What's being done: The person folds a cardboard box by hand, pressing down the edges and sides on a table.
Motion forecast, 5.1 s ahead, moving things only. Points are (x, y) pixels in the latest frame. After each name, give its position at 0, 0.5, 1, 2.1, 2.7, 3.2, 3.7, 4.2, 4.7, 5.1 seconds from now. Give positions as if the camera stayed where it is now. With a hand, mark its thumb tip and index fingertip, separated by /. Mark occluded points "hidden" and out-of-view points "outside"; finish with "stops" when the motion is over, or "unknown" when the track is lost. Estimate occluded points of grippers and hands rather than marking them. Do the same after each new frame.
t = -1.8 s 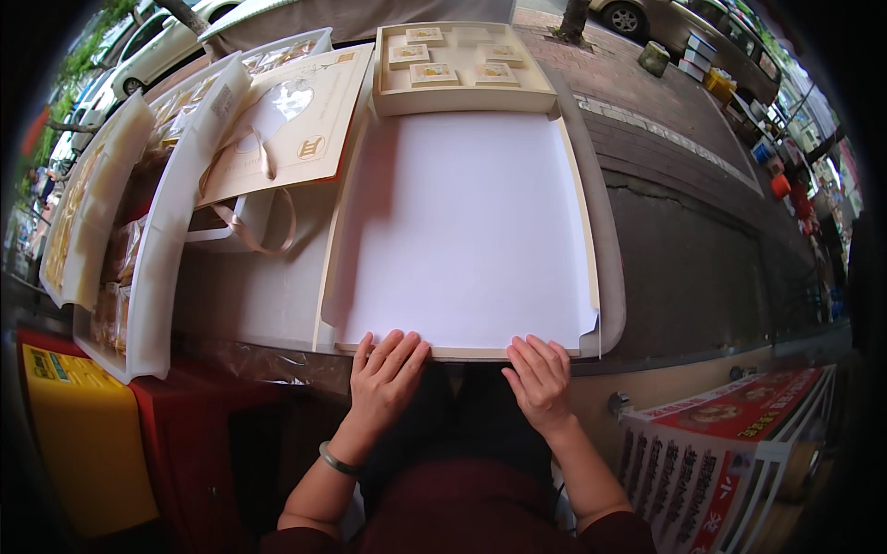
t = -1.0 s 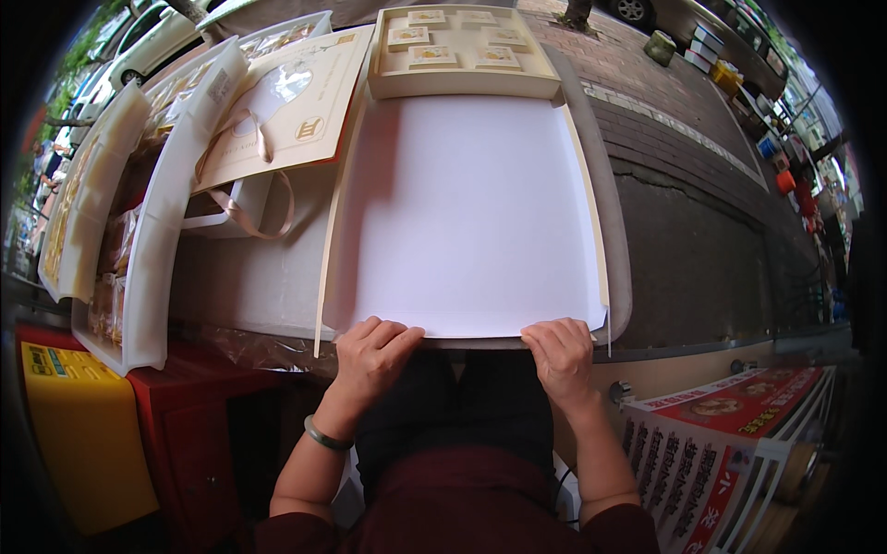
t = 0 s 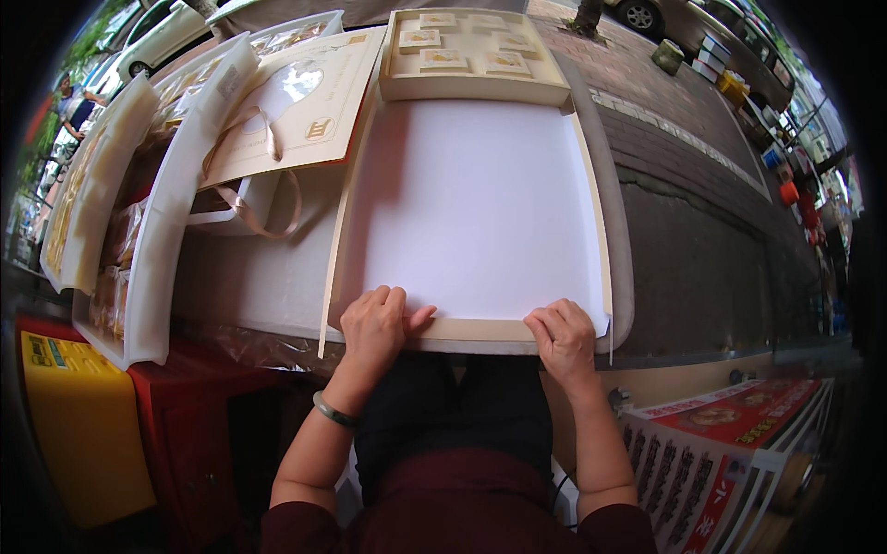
left hand: (427, 305)/(394, 315) (406, 290)/(387, 305) (433, 341)/(414, 306) (456, 368)/(448, 322) (451, 364)/(445, 319) (393, 349)/(405, 320) (418, 365)/(411, 320) (460, 363)/(463, 335) (398, 353)/(410, 336) (390, 362)/(398, 337)
right hand: (526, 318)/(535, 319) (526, 321)/(541, 323) (521, 354)/(535, 324) (528, 365)/(551, 318) (499, 370)/(509, 323) (540, 372)/(543, 330) (510, 373)/(523, 330) (477, 363)/(471, 333) (517, 358)/(511, 341) (550, 372)/(553, 349)

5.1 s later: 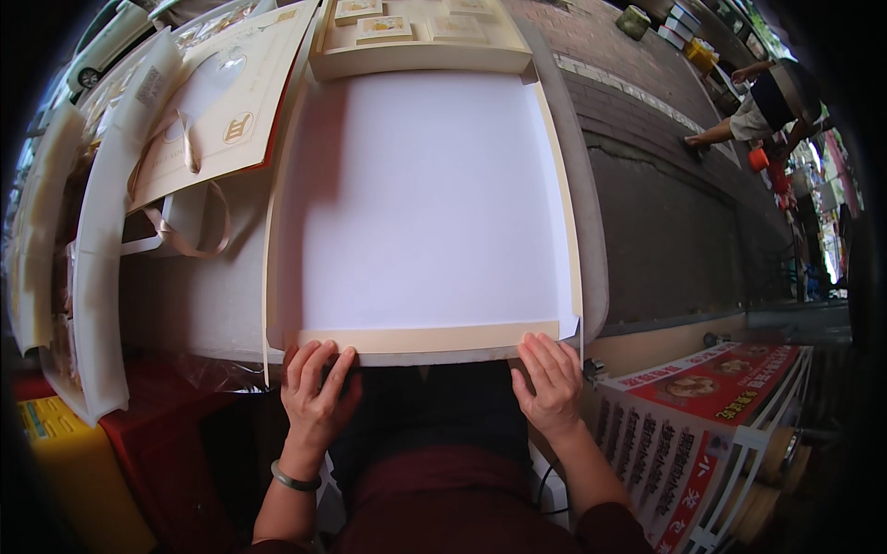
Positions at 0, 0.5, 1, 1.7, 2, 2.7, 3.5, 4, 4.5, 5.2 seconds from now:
left hand: (349, 372)/(352, 349) (348, 377)/(344, 345) (358, 378)/(342, 334) (373, 364)/(341, 329) (418, 362)/(417, 321) (358, 364)/(343, 318) (332, 354)/(326, 320) (327, 362)/(331, 348) (381, 334)/(374, 335) (403, 369)/(398, 331)
right hand: (520, 367)/(522, 345) (520, 372)/(532, 340) (497, 371)/(520, 331) (543, 381)/(547, 365) (427, 363)/(413, 326) (482, 360)/(489, 317) (520, 341)/(521, 324) (520, 347)/(519, 342) (455, 332)/(464, 328) (416, 367)/(405, 335)

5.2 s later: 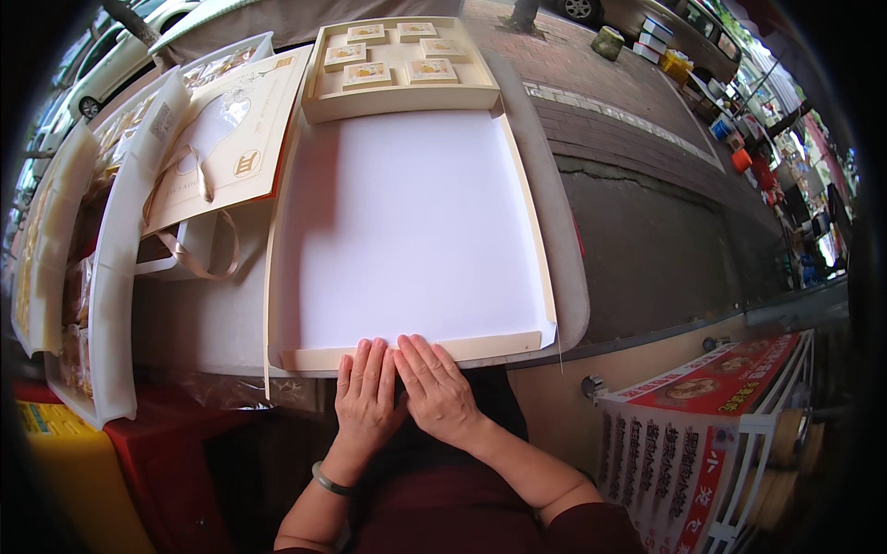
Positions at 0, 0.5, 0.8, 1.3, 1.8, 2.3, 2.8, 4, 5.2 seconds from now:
cream cardboard box blank with white inside: (410, 230) (407, 226) (408, 229) (462, 232) (484, 255) (529, 255) (601, 215) (411, 237) (419, 216)
left hand: (399, 385)/(392, 348) (411, 389)/(420, 350) (343, 381)/(334, 338) (470, 447)/(480, 408) (349, 390)/(338, 371) (389, 378)/(367, 334) (364, 378)/(351, 351) (349, 392)/(348, 388) (378, 375)/(379, 363)
right hand: (411, 382)/(398, 351) (431, 387)/(431, 339) (465, 378)/(470, 334) (451, 390)/(466, 348) (508, 444)/(490, 397) (512, 395)/(514, 357) (654, 347)/(662, 346) (577, 238)/(576, 206) (465, 364)/(468, 356)

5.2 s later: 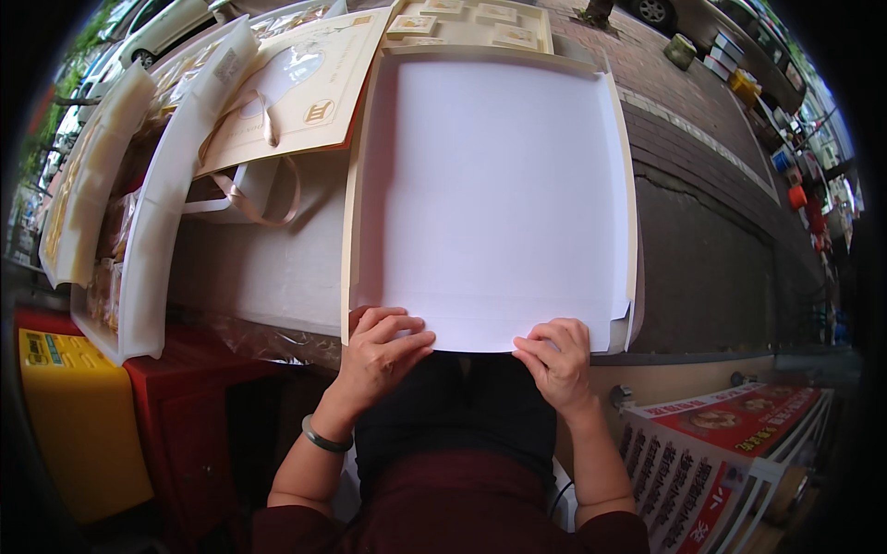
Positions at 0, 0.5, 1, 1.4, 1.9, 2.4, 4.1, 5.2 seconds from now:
left hand: (426, 347)/(430, 334) (425, 336)/(416, 335) (453, 362)/(453, 345) (460, 384)/(475, 330) (460, 374)/(477, 330) (457, 369)/(476, 328) (413, 374)/(412, 324) (396, 364)/(400, 315)
right hand: (515, 350)/(520, 343) (518, 341)/(528, 341) (515, 329)/(529, 325) (518, 331)/(532, 329) (480, 375)/(492, 328) (556, 371)/(593, 324) (542, 381)/(559, 372) (554, 366)/(578, 330)

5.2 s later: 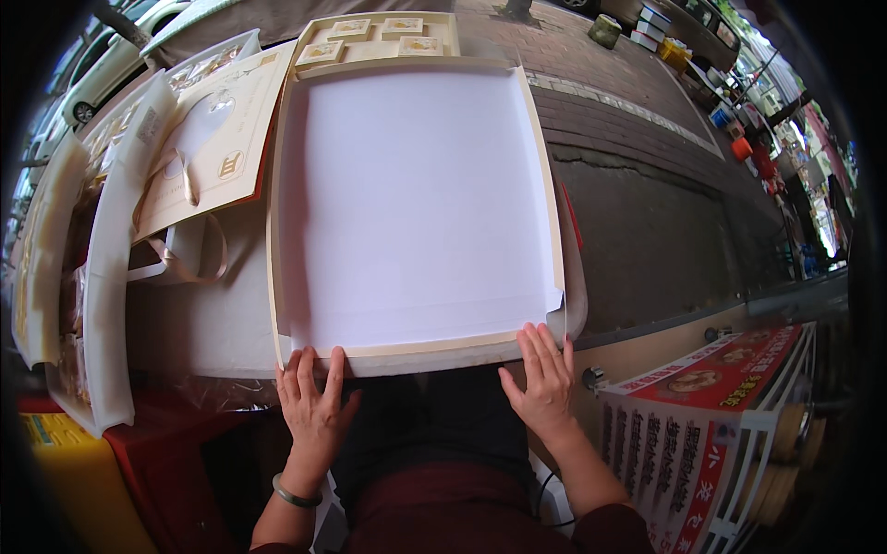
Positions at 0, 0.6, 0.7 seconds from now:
left hand: (351, 394)/(342, 348) (404, 400)/(396, 352) (410, 400)/(400, 352)
right hand: (507, 369)/(522, 331) (488, 371)/(497, 338) (480, 375)/(488, 344)

